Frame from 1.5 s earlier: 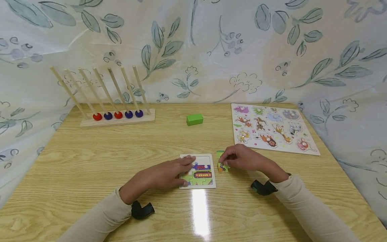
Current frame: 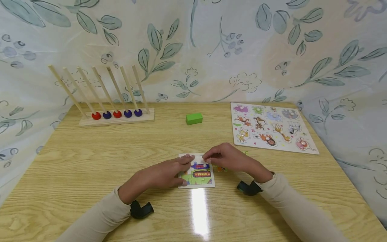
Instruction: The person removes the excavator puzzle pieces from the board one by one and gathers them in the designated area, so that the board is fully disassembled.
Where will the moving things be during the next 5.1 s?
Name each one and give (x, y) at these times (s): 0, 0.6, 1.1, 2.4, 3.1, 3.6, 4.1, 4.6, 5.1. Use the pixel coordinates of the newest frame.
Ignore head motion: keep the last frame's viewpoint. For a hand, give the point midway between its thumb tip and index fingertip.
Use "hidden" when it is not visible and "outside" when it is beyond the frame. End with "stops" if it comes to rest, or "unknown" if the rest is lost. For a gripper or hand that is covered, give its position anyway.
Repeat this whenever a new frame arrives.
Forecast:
right hand: (207, 160) (200, 164) (199, 164) (198, 164) (199, 164) (197, 164) (197, 164) (197, 164) (200, 161)

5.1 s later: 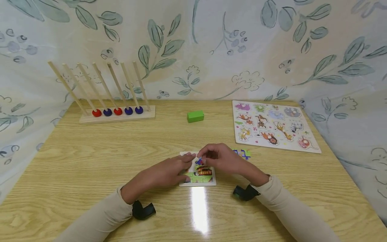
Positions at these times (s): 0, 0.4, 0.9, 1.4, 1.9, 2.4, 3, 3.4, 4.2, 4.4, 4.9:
blue, green and red puzzle piece: (200, 165) (210, 162) (220, 162) (227, 159) (234, 162) (237, 165) (237, 166) (237, 170) stops
right hand: (202, 159) (213, 156) (223, 156) (229, 156) (235, 158) (240, 161) (239, 159) (236, 157) (217, 158) (213, 159) (205, 160)

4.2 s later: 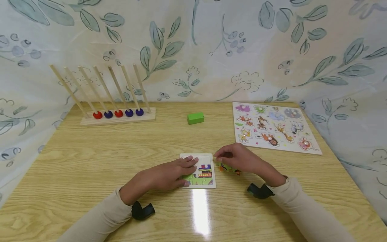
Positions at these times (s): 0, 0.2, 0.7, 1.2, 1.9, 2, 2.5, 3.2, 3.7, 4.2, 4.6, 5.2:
purple and red striped puzzle piece: (206, 167) (206, 167) (206, 167) (206, 167) (206, 169) (206, 169) (206, 169) (206, 168) (213, 167) (225, 165) (233, 164) (242, 164)
right hand: (218, 159) (213, 160) (205, 162) (204, 162) (206, 166) (206, 166) (206, 169) (207, 166) (214, 164) (225, 162) (235, 161) (244, 160)

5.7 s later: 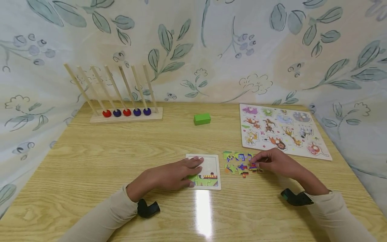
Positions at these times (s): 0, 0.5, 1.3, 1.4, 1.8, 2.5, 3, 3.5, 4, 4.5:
right hand: (256, 164) (255, 166) (240, 163) (236, 165) (224, 172) (206, 175) (201, 175) (197, 175) stops

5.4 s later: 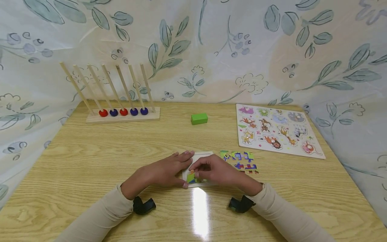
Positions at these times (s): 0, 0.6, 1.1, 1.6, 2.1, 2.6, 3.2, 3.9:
green puzzle piece with blue corner: (192, 177) (202, 174) (214, 171) (224, 171) (228, 175) (229, 178) (229, 181) (228, 183)
right hand: (194, 174) (204, 167) (216, 165) (225, 165) (229, 171) (231, 174) (232, 176) (228, 172)

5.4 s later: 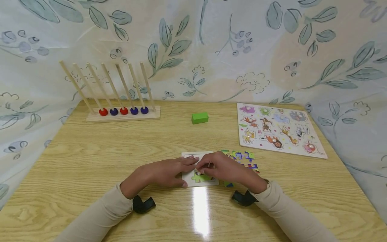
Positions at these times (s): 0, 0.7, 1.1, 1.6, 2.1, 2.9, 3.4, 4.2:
light green puzzle piece with dark spot: (200, 177) (200, 178) (199, 178) (199, 178) (199, 179) (208, 175) (219, 173) (235, 174)
right hand: (200, 171) (200, 174) (200, 174) (199, 175) (199, 177) (209, 171) (219, 171) (236, 171)

